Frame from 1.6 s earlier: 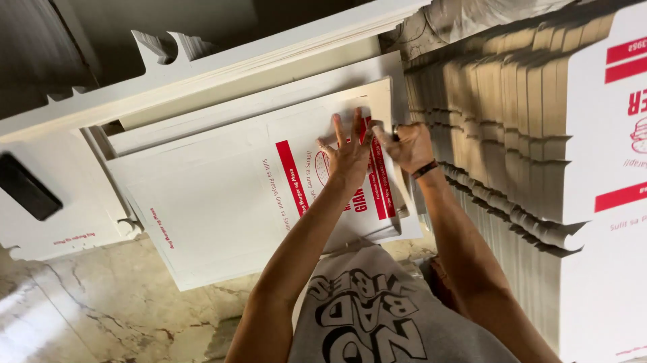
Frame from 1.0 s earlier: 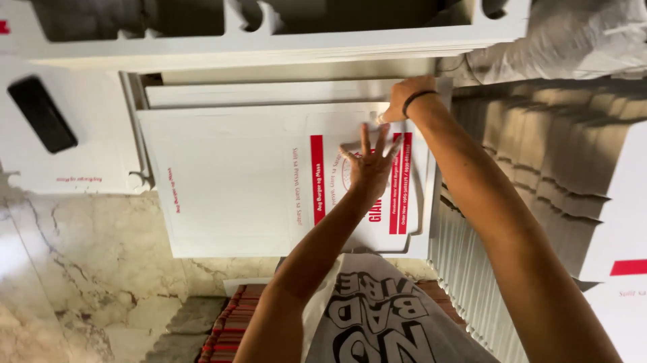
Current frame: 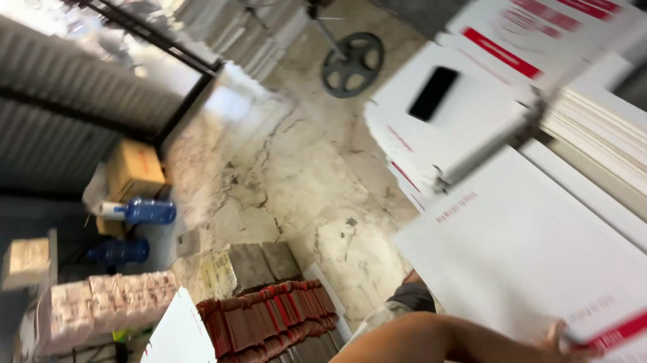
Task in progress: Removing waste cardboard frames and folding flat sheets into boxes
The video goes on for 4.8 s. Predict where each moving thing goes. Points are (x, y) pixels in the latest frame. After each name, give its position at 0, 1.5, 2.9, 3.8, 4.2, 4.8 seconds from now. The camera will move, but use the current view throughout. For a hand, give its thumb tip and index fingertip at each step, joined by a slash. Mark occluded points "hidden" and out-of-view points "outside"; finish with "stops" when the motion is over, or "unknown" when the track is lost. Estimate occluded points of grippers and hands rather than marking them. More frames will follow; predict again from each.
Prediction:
printed Giant Burger box blanks: (536, 267) (560, 268) (561, 290) (541, 281) (550, 272) (563, 282)
left hand: (567, 292)/(576, 271) (522, 296)/(553, 336) (438, 233)/(477, 255) (440, 218)/(461, 245) (461, 213)/(485, 240) (550, 239)/(605, 228)

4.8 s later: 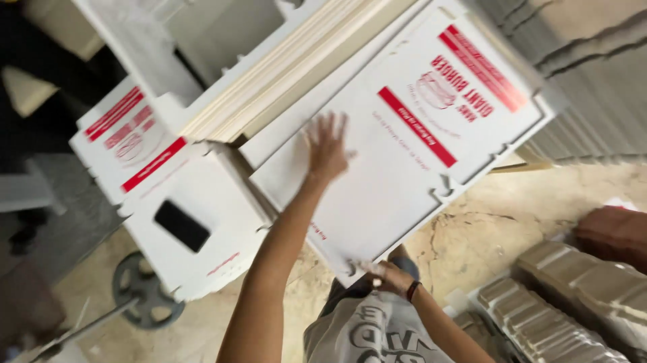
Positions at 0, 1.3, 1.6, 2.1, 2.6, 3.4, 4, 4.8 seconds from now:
printed Giant Burger box blanks: (394, 151) (347, 131) (398, 149) (397, 155) (385, 142) (383, 140) (378, 137) (379, 134)
left hand: (356, 155)/(346, 119) (273, 225)/(257, 221) (371, 234)/(355, 221) (375, 238)/(372, 226) (411, 226)/(419, 234) (520, 115)/(512, 83) (513, 119)/(504, 81) (493, 118)/(503, 77)
right hand: (366, 265)/(364, 263) (592, 64)/(604, 33) (422, 66)/(412, 62) (544, 84)/(546, 97) (514, 79)/(519, 73) (548, 98)/(555, 104) (534, 116)/(531, 132) (529, 109)/(534, 129)

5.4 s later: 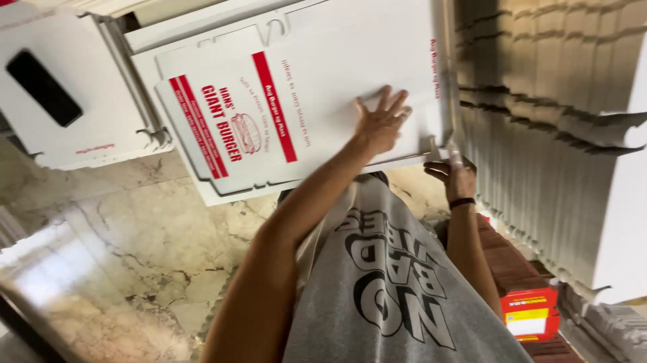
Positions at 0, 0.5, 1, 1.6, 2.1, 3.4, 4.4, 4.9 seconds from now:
printed Giant Burger box blanks: (303, 101) (316, 99) (323, 103) (336, 101) (329, 97) (318, 106) stops
white cardboard waste frame: hidden hidden hidden hidden hidden (322, 191) (276, 196) (226, 23)
left hand: (394, 136)/(405, 111) (311, 168)/(329, 128) (311, 159)/(332, 125) (302, 159)/(316, 133) (203, 170)/(186, 164) (197, 185)/(194, 185) outside outside
right hand: (451, 146)/(440, 153) (325, 173)/(333, 189) (325, 171)/(322, 189) (330, 174)/(327, 176) (379, 181)/(385, 190) (450, 86)/(465, 74) outside outside

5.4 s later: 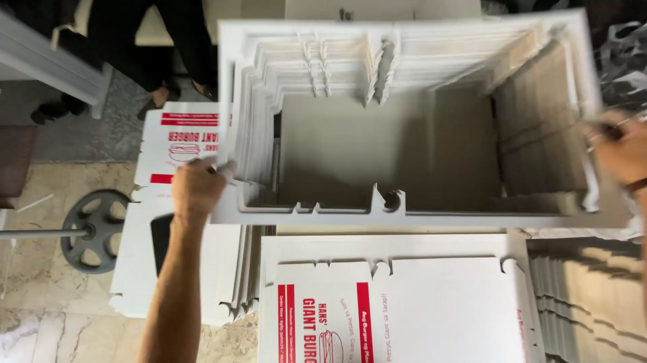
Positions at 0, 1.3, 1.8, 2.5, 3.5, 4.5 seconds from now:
printed Giant Burger box blanks: (394, 318) (397, 333) (383, 326) (370, 360) outside outside
left hand: (231, 160)/(222, 157) (270, 321)/(248, 305) (289, 341)/(276, 322) (250, 340)/(251, 329) outside/(183, 310) outside
right hand: (559, 138)/(584, 128) (524, 317)/(553, 299) (504, 324)/(525, 320) (505, 362)/(510, 361) outside outside

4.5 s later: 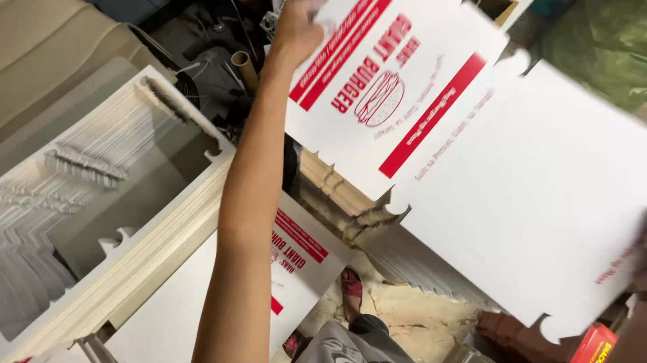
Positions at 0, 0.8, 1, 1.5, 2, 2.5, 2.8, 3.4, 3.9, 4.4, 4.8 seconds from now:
printed Giant Burger box blanks: (470, 161) (451, 169) (403, 192) stops
printed Giant Burger cardboard sheets: (182, 308) (182, 308) (182, 308) (226, 309) (200, 340) outside outside (223, 334) (223, 320) (226, 308) (223, 303)
left hand: (328, 30)/(330, 24) (308, 125)/(304, 113) (268, 227)/(250, 211) outside outside outside outside outside (269, 327)/(237, 318) (314, 297)/(279, 261) (292, 273)/(266, 251)
right hand: (638, 219)/(620, 212) (585, 185)/(578, 182) (457, 242)/(460, 232) (351, 259)/(353, 251) (344, 275)/(337, 254) (281, 199)/(282, 204) (316, 209)/(313, 196) (358, 291)/(358, 279) (342, 276)/(342, 277) (345, 287)/(348, 304) (354, 270)/(359, 278)

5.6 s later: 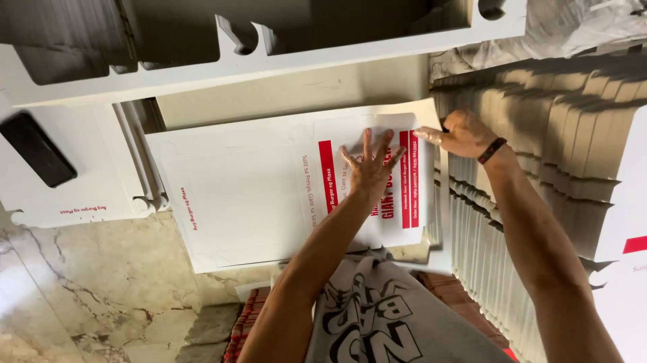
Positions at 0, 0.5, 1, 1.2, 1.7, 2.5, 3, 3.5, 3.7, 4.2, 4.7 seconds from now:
printed Giant Burger cardboard sheets: (298, 187) (301, 190) (304, 181) (305, 185) (319, 174) (317, 186) (317, 193) (307, 195) (307, 199) (294, 206) (311, 199)
left hand: (375, 179)/(401, 151) (368, 189)/(391, 162) (300, 245)/(335, 232) (305, 240)/(341, 238) (321, 230)/(357, 232) (326, 234)/(361, 216) (240, 252)/(268, 225) (226, 258)/(254, 229) (220, 248)/(253, 229) (218, 242)/(251, 230) (240, 234)/(257, 233)
right hand: (432, 136)/(458, 148) (453, 129)/(465, 141) (380, 260)/(377, 263) (323, 246)/(324, 260) (341, 239)/(339, 245) (337, 247)/(330, 267) (329, 256)/(322, 258) (221, 278)/(227, 271) (227, 272)/(232, 278) (221, 275)/(226, 293) (224, 274)/(224, 266)

